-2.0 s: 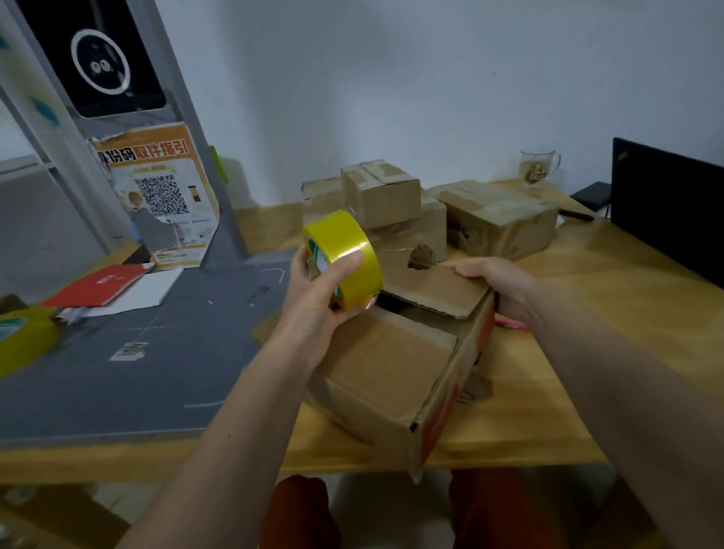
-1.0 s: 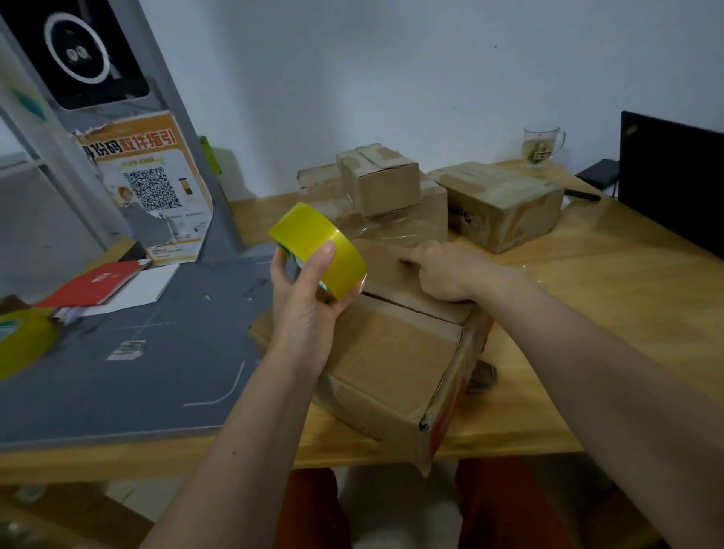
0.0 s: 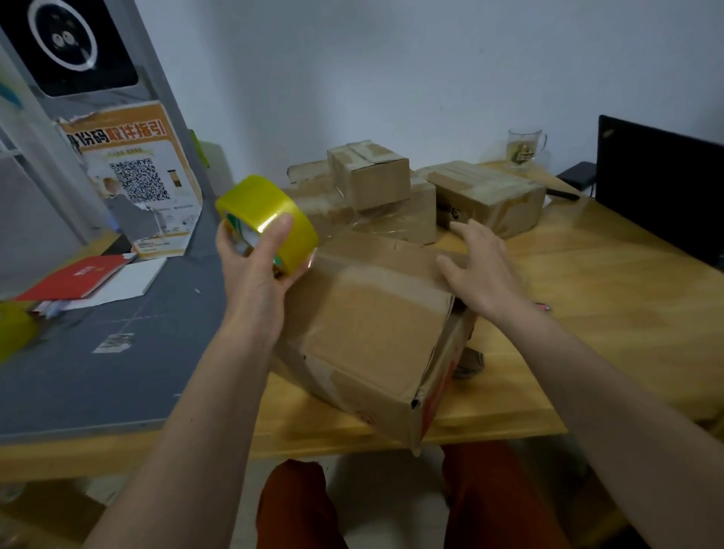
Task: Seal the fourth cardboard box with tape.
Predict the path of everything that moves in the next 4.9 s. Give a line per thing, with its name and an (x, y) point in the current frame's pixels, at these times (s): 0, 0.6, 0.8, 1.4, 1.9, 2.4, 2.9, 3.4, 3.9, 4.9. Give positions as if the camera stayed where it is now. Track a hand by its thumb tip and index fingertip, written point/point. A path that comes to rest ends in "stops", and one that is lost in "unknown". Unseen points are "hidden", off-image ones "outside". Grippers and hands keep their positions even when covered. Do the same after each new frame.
yellow tape roll: (267, 225) (241, 244) (242, 267) (280, 306) (334, 194) (373, 172) (349, 166) (392, 214) (385, 222) (386, 230)
cardboard box with red sides: (376, 332) (365, 328) (381, 313) (418, 325) (398, 331) (398, 331) (398, 331) (398, 331) (394, 331) (403, 339)
left hand: (291, 217)/(248, 204) (262, 238)/(211, 227) (250, 240)/(230, 260) (297, 280)/(255, 289) (327, 173)/(353, 175) (332, 213)/(346, 221) (329, 206)/(331, 195) (330, 228)/(334, 229) (347, 238)/(350, 243) (350, 250)/(350, 259)
right hand: (436, 253)/(452, 218) (445, 274)/(476, 253) (450, 257)/(457, 232) (422, 254)/(423, 231) (343, 193)/(343, 179) (378, 173)/(366, 167) (371, 169)/(371, 144) (381, 194)/(391, 162) (363, 196)/(371, 178) (362, 200)/(371, 182)

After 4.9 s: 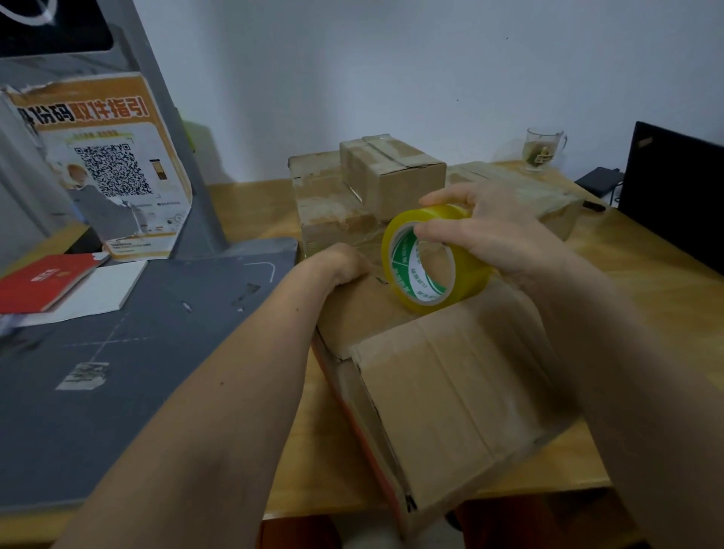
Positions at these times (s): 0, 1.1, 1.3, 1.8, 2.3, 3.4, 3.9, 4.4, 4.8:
yellow tape roll: (436, 257) (400, 277) (401, 278) (440, 284) (469, 289) (452, 288) (531, 298) (508, 290) (471, 281)
cardboard box with red sides: (447, 385) (473, 426) (497, 431) (511, 432) (506, 445) (516, 443) (538, 456) (518, 440) (480, 416)
left hand: (372, 266)/(370, 276) (337, 327)/(347, 330) (336, 340)/(345, 346) (351, 338)/(360, 358) (354, 343)/(365, 379) (526, 417)/(398, 314) (532, 425)/(392, 313) (520, 400)/(369, 314) (476, 376)/(349, 308)
right hand: (411, 221)/(416, 196) (419, 278)/(412, 236) (423, 274)/(435, 267) (456, 299)/(456, 289) (486, 302)/(490, 292) (473, 294)/(479, 285) (566, 288)/(571, 262) (528, 305)/(515, 296) (478, 296)/(488, 305)

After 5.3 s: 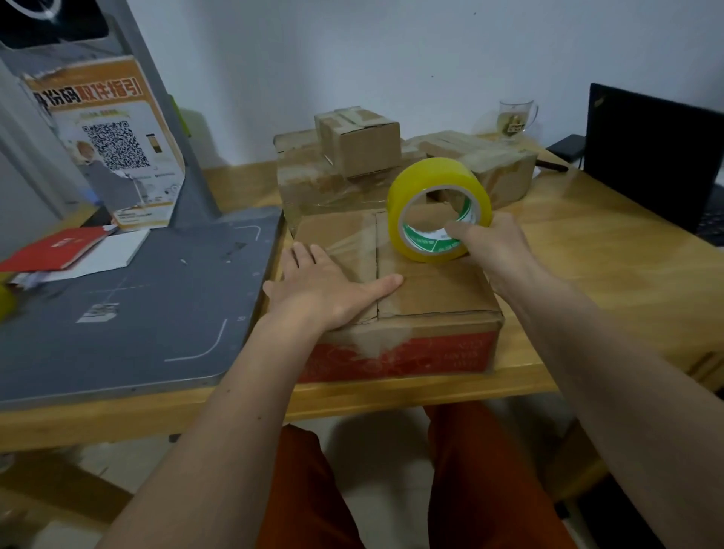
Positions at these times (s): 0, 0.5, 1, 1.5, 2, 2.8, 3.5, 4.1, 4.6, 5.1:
yellow tape roll: (439, 211) (482, 207) (501, 211) (512, 214) (484, 209) (512, 252) (375, 58) (409, 71) (435, 77) (462, 121)
cardboard box with red sides: (390, 294) (391, 294) (392, 295) (389, 291) (383, 292) (379, 295) (396, 256) (369, 261) (377, 255) (376, 256)
left hand: (401, 278)/(312, 242) (403, 279)/(313, 243) (404, 281)/(314, 243) (431, 284)/(356, 237) (516, 300)/(453, 233) (362, 249)/(320, 234) (353, 101)/(363, 109) (331, 144)/(304, 111) (352, 121)/(320, 107) (345, 131)/(312, 114)
right hand: (444, 222)/(448, 229) (483, 203)/(488, 202) (491, 221)/(492, 216) (491, 233)/(496, 227) (481, 228)/(487, 221) (494, 276)/(485, 272) (397, 76)/(410, 102) (409, 80)/(416, 83) (439, 82)/(437, 91) (467, 125)/(465, 113)

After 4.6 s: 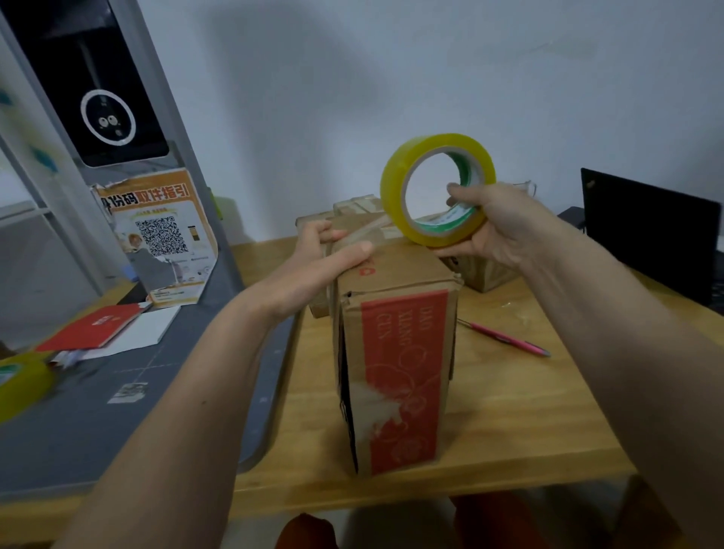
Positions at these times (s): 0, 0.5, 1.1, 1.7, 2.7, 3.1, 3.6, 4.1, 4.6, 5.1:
yellow tape roll: (438, 190) (464, 222) (390, 212) (332, 317) (429, 297) (484, 282) (435, 297) (457, 292) (491, 296) (496, 325)
cardboard box with red sides: (394, 345) (393, 344) (428, 331) (436, 367) (424, 375) (438, 372) (392, 391) stops
left hand: (370, 239)/(340, 215) (363, 241)/(334, 220) (356, 321)/(376, 305) (369, 370)/(357, 346) (427, 361)/(360, 286) (429, 358)/(364, 299) (439, 362)/(383, 292) (435, 364)/(377, 303) (433, 358)/(378, 303) (358, 326)/(305, 321)
right hand: (441, 196)/(440, 199) (468, 225)/(466, 216) (402, 245)/(401, 229) (353, 312)/(354, 304) (438, 303)/(441, 295) (495, 276)/(496, 271) (450, 286)/(453, 298) (454, 292)/(459, 285) (498, 295)/(489, 285) (494, 330)/(503, 326)

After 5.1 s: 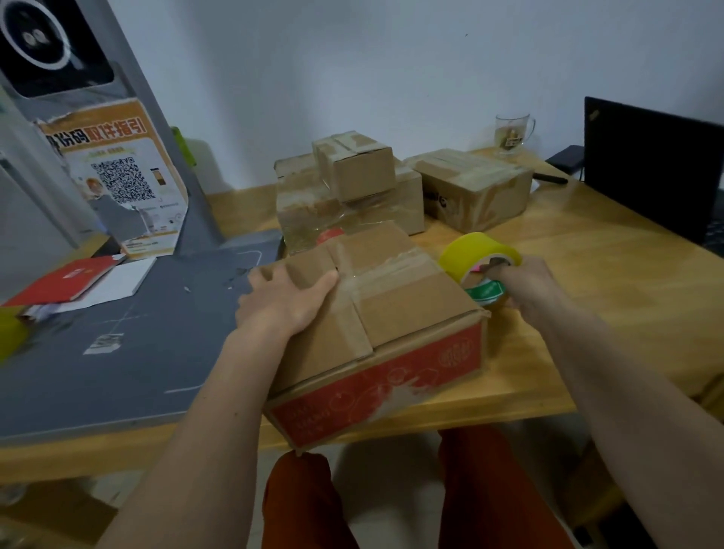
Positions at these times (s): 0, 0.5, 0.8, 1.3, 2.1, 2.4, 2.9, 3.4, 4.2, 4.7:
yellow tape roll: (481, 267) (471, 146) (375, 106) (373, 99) (377, 67) (370, 74) (372, 73) (378, 75) (370, 72) (332, 70)
cardboard box with red sides: (370, 331) (376, 277) (400, 271) (380, 267) stops
pink utility knife: (512, 261) (512, 261) (512, 261) (512, 261) (510, 246) (509, 242) (570, 90) (481, 122) (487, 109) (547, 131)
left hand: (334, 269)/(281, 266) (299, 244)/(257, 257) (404, 140)/(310, 51) (413, 165)/(391, 119) (418, 92)/(374, 52) (402, 85)/(378, 56) (405, 66)/(388, 55) (408, 90)/(363, 47) (405, 76)/(355, 45) (368, 56)/(323, 52)
right hand: (479, 271)/(488, 268) (447, 178)/(445, 181) (384, 126)/(378, 126) (370, 110)/(361, 106) (496, 272)/(494, 264) (524, 261)/(518, 253) (554, 142)/(538, 118) (507, 165)/(479, 134) (507, 143)/(483, 125) (567, 174)/(555, 141)

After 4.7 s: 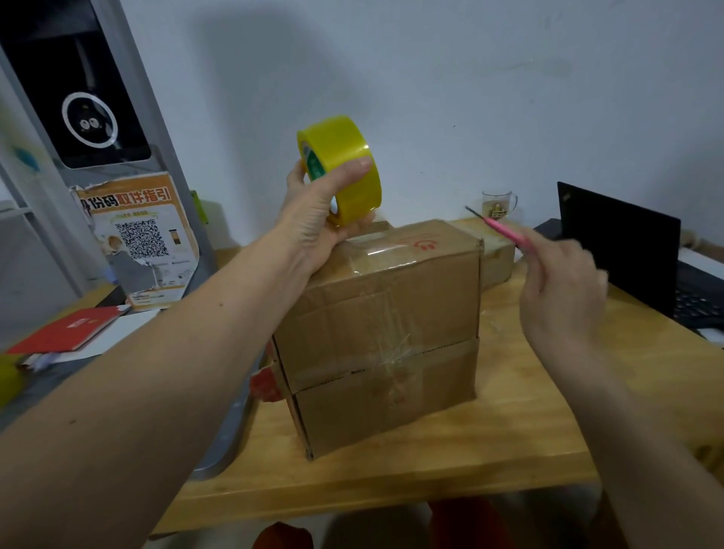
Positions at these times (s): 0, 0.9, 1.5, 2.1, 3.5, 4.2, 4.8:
yellow tape roll: (339, 171) (282, 185) (227, 281) (277, 248) (202, 236) (236, 223) (256, 192)
cardboard box with red sides: (379, 337) (373, 336) (360, 343) (384, 316) (351, 339) (357, 343) (354, 349)
pink utility knife: (509, 234) hidden hidden hidden hidden (474, 339) (474, 339)
left hand: (369, 165)/(332, 155) (315, 175)/(266, 169) (241, 259)/(250, 267) (282, 198)/(318, 227) (213, 194)/(198, 257) (245, 187)/(227, 236) (271, 163)/(267, 178)
right hand: (537, 258)/(525, 230) (325, 307)/(352, 241) (348, 277)/(363, 218) (433, 249)/(397, 260) (355, 232)/(341, 220) (347, 243)/(333, 235) (344, 226)/(338, 205)

